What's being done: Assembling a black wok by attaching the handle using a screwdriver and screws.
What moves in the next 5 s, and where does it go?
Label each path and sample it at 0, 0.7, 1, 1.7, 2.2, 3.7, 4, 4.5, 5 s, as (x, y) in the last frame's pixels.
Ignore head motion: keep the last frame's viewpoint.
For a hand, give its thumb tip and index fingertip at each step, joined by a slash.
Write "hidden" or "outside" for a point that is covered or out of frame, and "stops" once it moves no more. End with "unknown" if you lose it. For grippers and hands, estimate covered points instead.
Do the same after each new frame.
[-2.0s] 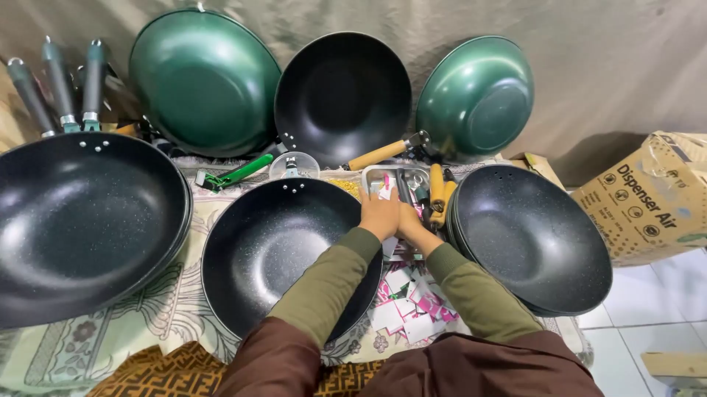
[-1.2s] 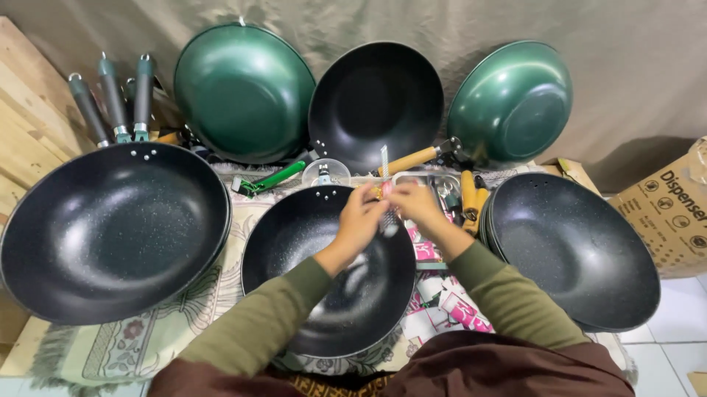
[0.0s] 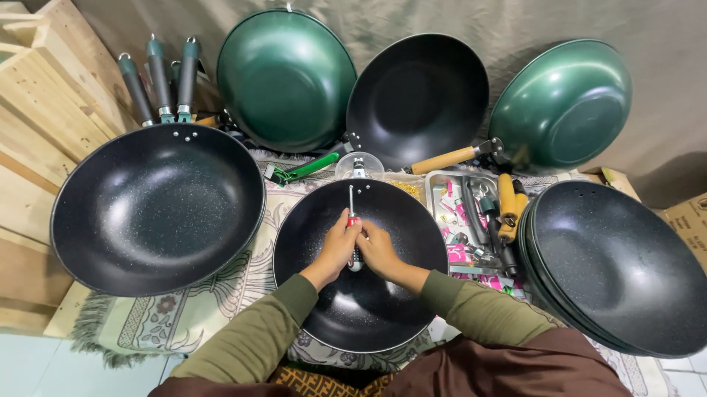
left hand: (360, 222)/(348, 211) (358, 221)/(347, 211) (358, 220)/(349, 210) (357, 245)/(340, 220) (367, 238)/(344, 222) (369, 241)/(352, 221) (364, 236)/(351, 219) (357, 230)/(350, 218) (351, 219)/(346, 216)

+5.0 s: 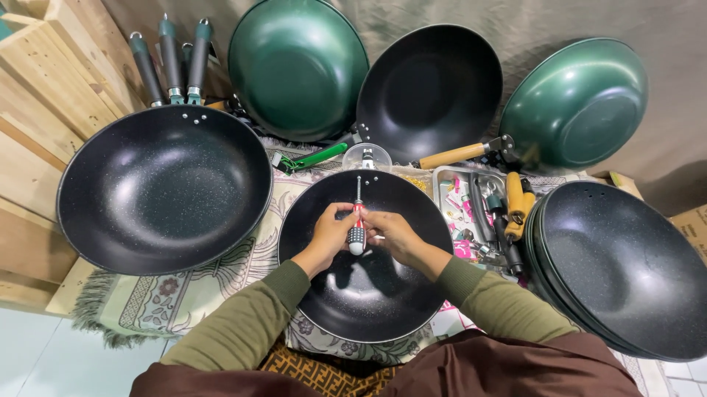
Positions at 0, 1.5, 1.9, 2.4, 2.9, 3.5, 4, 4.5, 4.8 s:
left hand: (357, 211)/(352, 207) (369, 240)/(369, 226) (376, 239)/(361, 221) (378, 235)/(363, 218) (377, 242)/(361, 220) (378, 242)/(365, 221) (375, 244)/(359, 223) (381, 242)/(368, 213) (380, 242)/(366, 214)

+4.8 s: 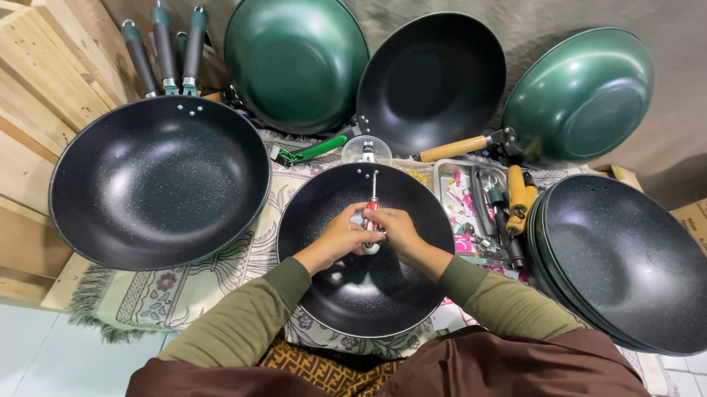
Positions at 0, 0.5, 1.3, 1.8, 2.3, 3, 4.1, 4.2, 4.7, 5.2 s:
right hand: (367, 210)/(368, 218) (367, 209)/(367, 218) (362, 215)/(367, 222) (362, 215)/(366, 224) (368, 201)/(365, 222) (372, 215)/(377, 229) stops

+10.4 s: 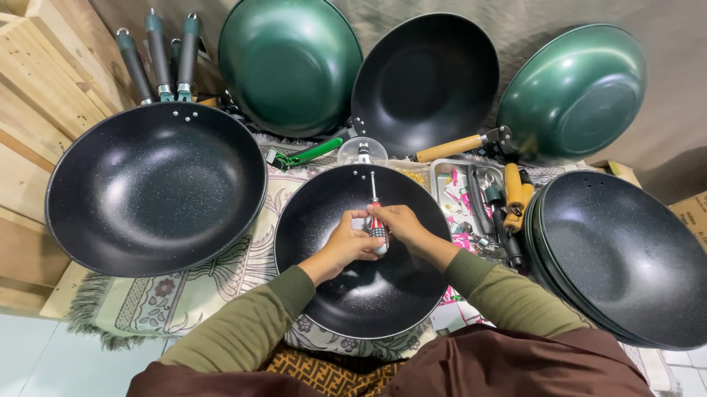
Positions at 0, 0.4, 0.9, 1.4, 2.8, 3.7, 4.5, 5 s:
red and white flag-patterned screwdriver: (376, 211) (376, 211) (375, 211) (376, 212) (415, 190) hidden hidden hidden
black wok with metal handle bracket: (362, 251) (362, 251) (362, 251) (362, 251) (362, 251) (362, 251) (355, 265) (352, 270)
left hand: (384, 240)/(365, 216) (383, 238)/(362, 215) (385, 241)/(362, 217) (385, 241)/(363, 214) (424, 234)/(407, 194) (460, 231)/(454, 217) (390, 186)/(386, 168) (361, 184)/(354, 180)
right hand: (370, 209)/(374, 224) (369, 210)/(380, 227) (368, 214)/(381, 228) (368, 212)/(377, 227) (409, 194)/(412, 205) (449, 211)/(459, 217) (412, 208)/(414, 200) (422, 220)/(426, 217)

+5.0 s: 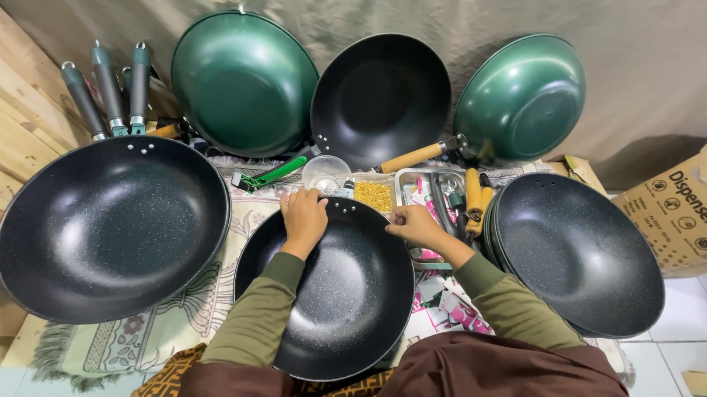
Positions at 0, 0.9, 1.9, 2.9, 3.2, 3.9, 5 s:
left hand: (326, 201)/(319, 197) (336, 208)/(348, 204) (347, 217)/(364, 213) (393, 234)/(375, 220) (393, 236)/(378, 220) (397, 243)/(380, 226) (460, 222)/(460, 216)
right hand: (389, 231)/(393, 227) (392, 251)/(405, 254) (391, 205)/(385, 206) (389, 206)/(382, 209) (388, 206)/(384, 211) (384, 209)/(382, 217) (453, 179)/(450, 186)

